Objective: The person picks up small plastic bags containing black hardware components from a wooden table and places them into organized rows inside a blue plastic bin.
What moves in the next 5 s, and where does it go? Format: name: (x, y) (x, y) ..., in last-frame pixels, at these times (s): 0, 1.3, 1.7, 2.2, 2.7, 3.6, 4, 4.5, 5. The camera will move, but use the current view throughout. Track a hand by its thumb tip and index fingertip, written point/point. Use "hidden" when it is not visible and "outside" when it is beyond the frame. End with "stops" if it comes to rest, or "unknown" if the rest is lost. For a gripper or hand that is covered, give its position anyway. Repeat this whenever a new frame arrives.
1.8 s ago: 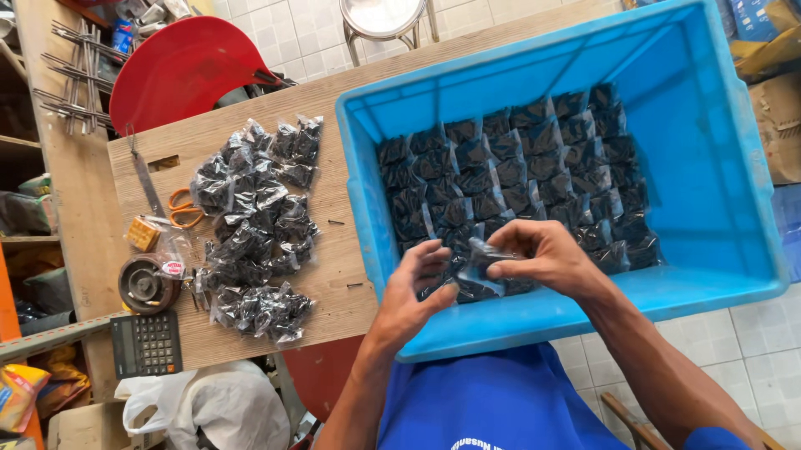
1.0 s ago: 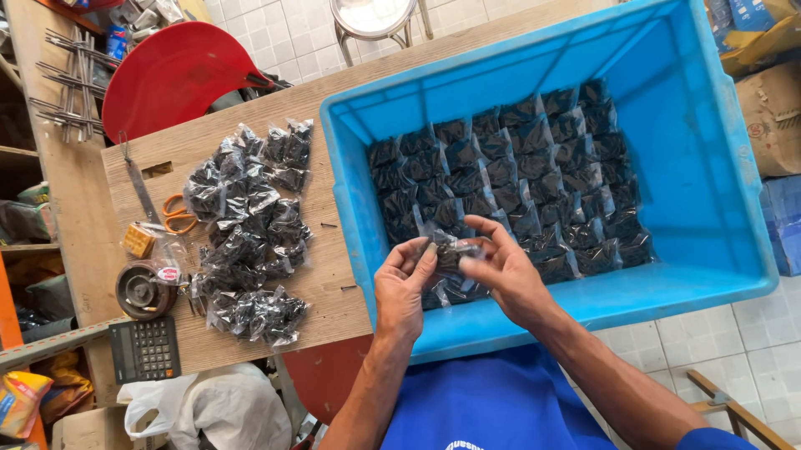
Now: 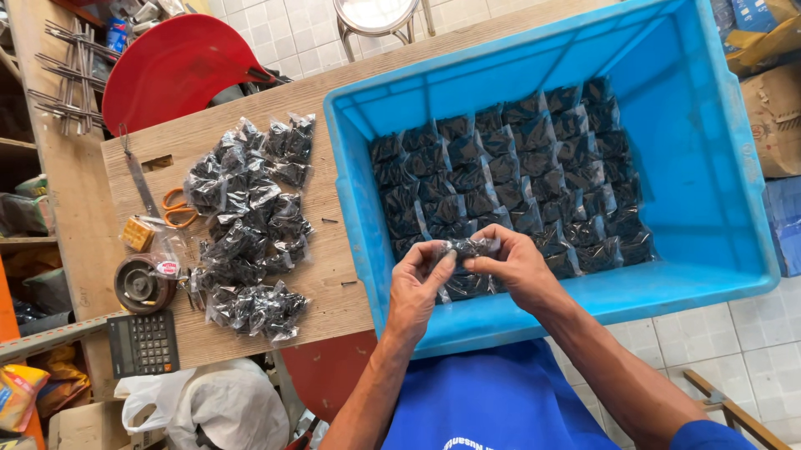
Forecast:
small plastic bag of black hardware: (466, 250) (453, 256) (450, 262) (439, 255) (426, 253) (413, 268) (418, 268) (408, 263) (408, 263)
small plastic bag of black hardware: (252, 307) (252, 307) (252, 307) (252, 307) (252, 307) (252, 307) (252, 307) (231, 296) (442, 256)
left hand: (454, 255)/(449, 245) (461, 264)/(455, 267) (441, 254)/(445, 271) (436, 260)/(433, 257) (397, 256)/(381, 239) (330, 298)/(326, 291) (271, 320)/(247, 328) (229, 301)/(236, 307) (365, 257)/(384, 247)
right hand: (462, 263)/(471, 250) (458, 264)/(459, 260) (447, 265)/(464, 274) (439, 264)/(441, 247) (439, 250)/(441, 237) (420, 305)/(394, 277) (431, 306)/(404, 274) (409, 279)/(395, 255) (463, 244)/(451, 227)

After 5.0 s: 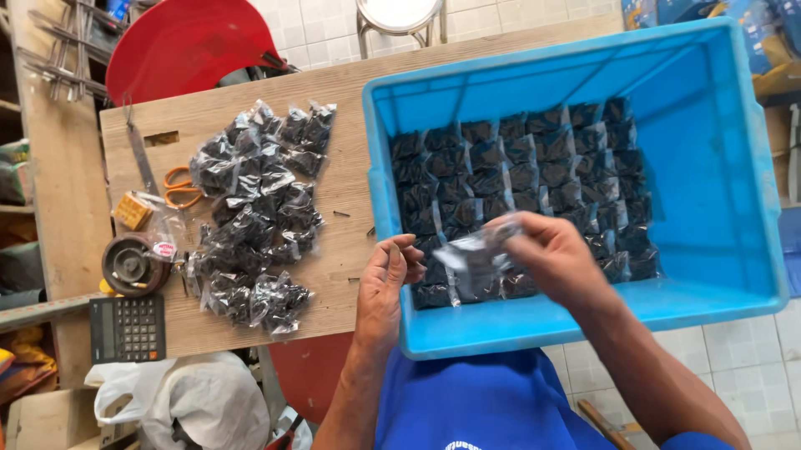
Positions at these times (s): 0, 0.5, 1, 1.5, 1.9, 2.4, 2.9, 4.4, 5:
small plastic bag of black hardware: (476, 254) (505, 248) (481, 253) (492, 264) (498, 253) (492, 265) (499, 262) (503, 259) (499, 266)
left hand: (398, 249)/(413, 240) (479, 248)/(471, 243) (478, 238)/(482, 248) (488, 234)/(482, 252) (456, 225)/(478, 226) (498, 258)/(490, 252) (480, 246)/(476, 235) (519, 272)/(507, 260) (499, 266)/(494, 256)
right hand: (501, 242)/(486, 225) (516, 248)/(520, 234) (531, 228)/(514, 228) (539, 230)/(516, 229) (511, 261)/(505, 237) (530, 240)/(511, 234) (508, 268)/(509, 255) (514, 265)/(512, 242) (517, 265)/(510, 246)

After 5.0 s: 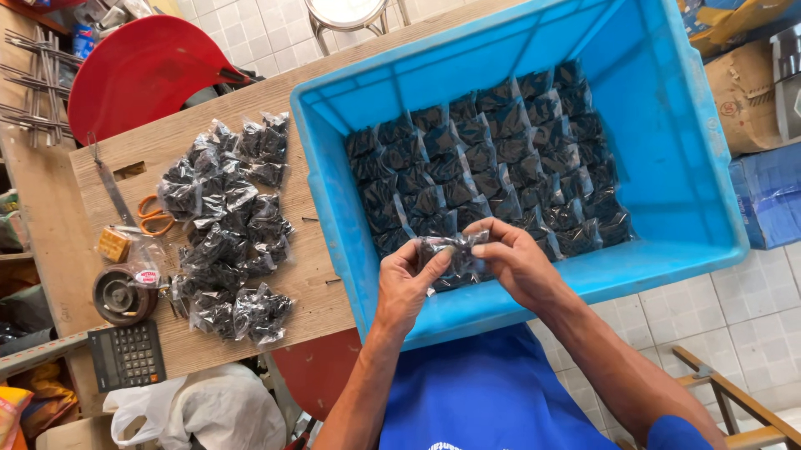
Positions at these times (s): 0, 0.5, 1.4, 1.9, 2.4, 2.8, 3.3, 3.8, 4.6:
small plastic bag of black hardware: (453, 254) (455, 245) (449, 245) (457, 246) (454, 239) (471, 243) (476, 247) (479, 233) (451, 235)
left hand: (448, 254)/(444, 244) (453, 249)/(440, 234) (461, 253)/(445, 229) (453, 240)/(442, 227) (452, 242)/(441, 227) (438, 245)/(462, 224) (461, 237)/(468, 235) (403, 226)/(449, 224) (463, 235)/(456, 217)
right hand: (470, 250)/(464, 232) (459, 256)/(461, 232) (466, 243)/(477, 204) (475, 232)/(477, 212) (468, 250)/(474, 209) (469, 258)/(467, 234) (507, 219)/(465, 236) (487, 241)/(485, 243) (467, 256)/(473, 242)

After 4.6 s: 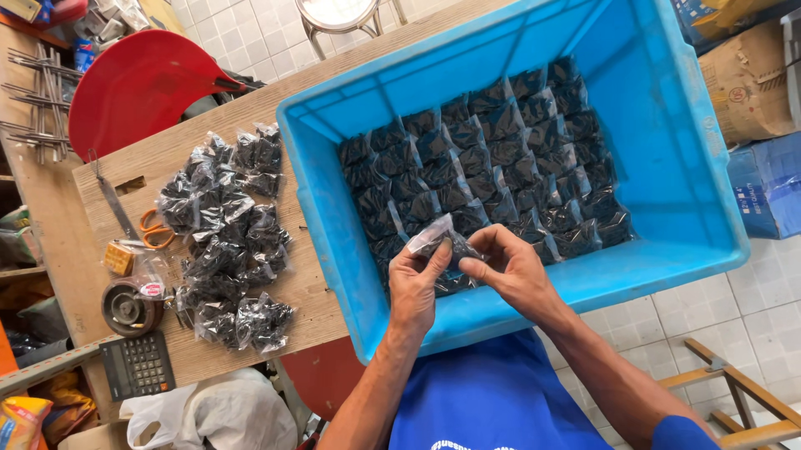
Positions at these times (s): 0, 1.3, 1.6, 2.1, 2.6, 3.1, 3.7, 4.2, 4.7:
small plastic bag of black hardware: (443, 244) (463, 231) (471, 232) (484, 229) (485, 208) (466, 213) (474, 213) (487, 202) (491, 194)
left hand: (454, 244)/(447, 225) (471, 252)/(461, 243) (463, 251)/(449, 228) (482, 251)/(467, 227) (474, 229)/(470, 221) (463, 234)/(458, 223) (454, 223)/(457, 233) (463, 211)/(464, 210) (465, 203)/(472, 219)
right hand: (460, 265)/(466, 249) (474, 241)/(472, 242) (472, 236)/(474, 228) (468, 237)/(473, 220) (474, 226)/(482, 213) (459, 223)/(465, 214) (463, 223)/(471, 223) (471, 221)/(475, 200) (481, 215)/(487, 179)

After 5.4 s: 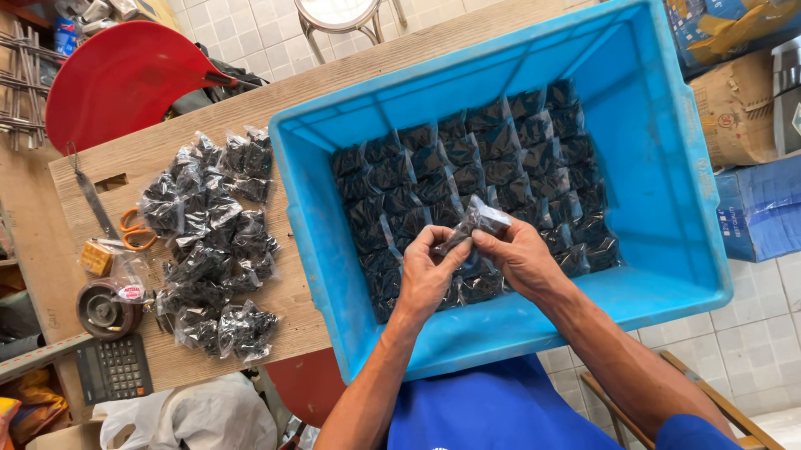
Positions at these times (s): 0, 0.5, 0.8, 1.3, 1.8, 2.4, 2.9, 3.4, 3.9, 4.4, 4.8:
small plastic bag of black hardware: (477, 224) (473, 222) (477, 207) (545, 109) (548, 109) (546, 100) (552, 97) stops
small plastic bag of black hardware: (253, 270) (253, 270) (253, 270) (253, 270) (253, 270) (253, 270) (253, 270) (264, 260) (257, 284) (397, 265) (456, 262)
left hand: (473, 244)/(462, 240) (453, 229)/(453, 240) (468, 231)/(459, 226) (435, 241)/(420, 230) (417, 251)/(404, 243) (373, 281)/(367, 270) (268, 288)/(252, 270) (280, 266)/(279, 261) (252, 283)/(242, 276) (325, 272)/(349, 261) (394, 266)/(402, 262)
right hand: (469, 231)/(467, 215) (459, 242)/(458, 226) (470, 212)/(471, 202) (561, 100)/(557, 102) (575, 84)/(564, 103) (508, 127)/(540, 92) (462, 194)/(468, 157) (393, 285)/(388, 246) (299, 325)/(289, 290) (405, 284)/(401, 266) (467, 263)/(458, 253)

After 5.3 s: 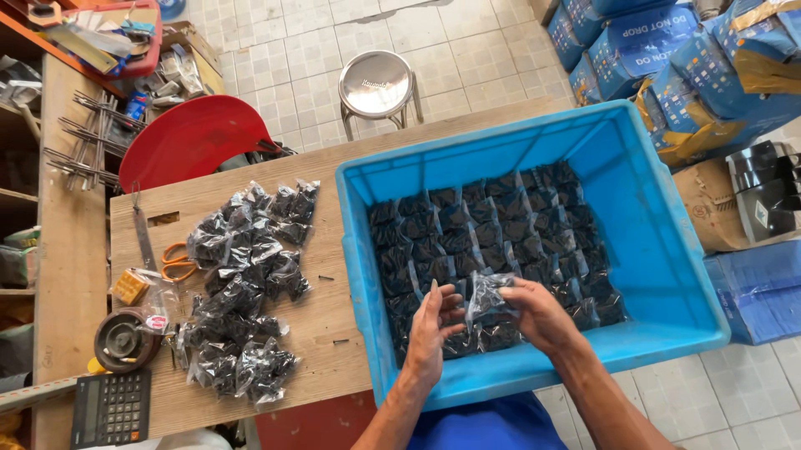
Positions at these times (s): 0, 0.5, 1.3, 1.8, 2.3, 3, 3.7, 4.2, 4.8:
small plastic bag of black hardware: (491, 296) (462, 300) (469, 303) (475, 292) (462, 298) (481, 282) (472, 287) (479, 287) (508, 289)
left hand: (432, 290)/(455, 288) (476, 307)/(462, 308) (475, 302)/(468, 305) (455, 291)/(471, 292) (468, 304)/(464, 297) (479, 293)/(471, 303) (486, 290)/(479, 287) (482, 304)/(473, 278) (489, 310)/(483, 284)
right hand: (500, 292)/(488, 288) (477, 308)/(468, 293) (474, 318)/(464, 309) (480, 301)/(478, 281) (502, 281)/(482, 272) (485, 284)/(482, 283) (486, 289)/(482, 278) (478, 301)/(479, 288) (505, 295)/(510, 266)

